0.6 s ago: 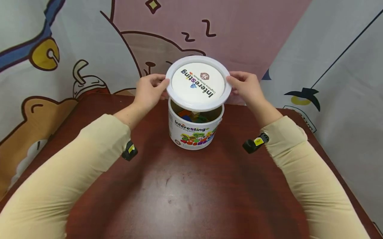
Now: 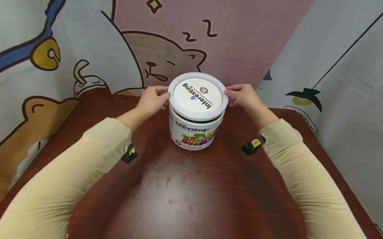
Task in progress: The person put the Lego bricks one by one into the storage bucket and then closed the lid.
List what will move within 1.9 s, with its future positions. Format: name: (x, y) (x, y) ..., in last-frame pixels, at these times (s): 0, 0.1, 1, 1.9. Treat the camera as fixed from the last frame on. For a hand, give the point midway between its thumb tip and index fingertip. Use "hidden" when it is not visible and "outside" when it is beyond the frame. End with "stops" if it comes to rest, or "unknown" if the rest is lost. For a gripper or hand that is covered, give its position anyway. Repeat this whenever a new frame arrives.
round white bucket lid: (198, 96) (197, 97) (197, 103) (197, 104)
left hand: (174, 91) (173, 92) (174, 99) (174, 101)
right hand: (228, 91) (228, 92) (227, 100) (226, 103)

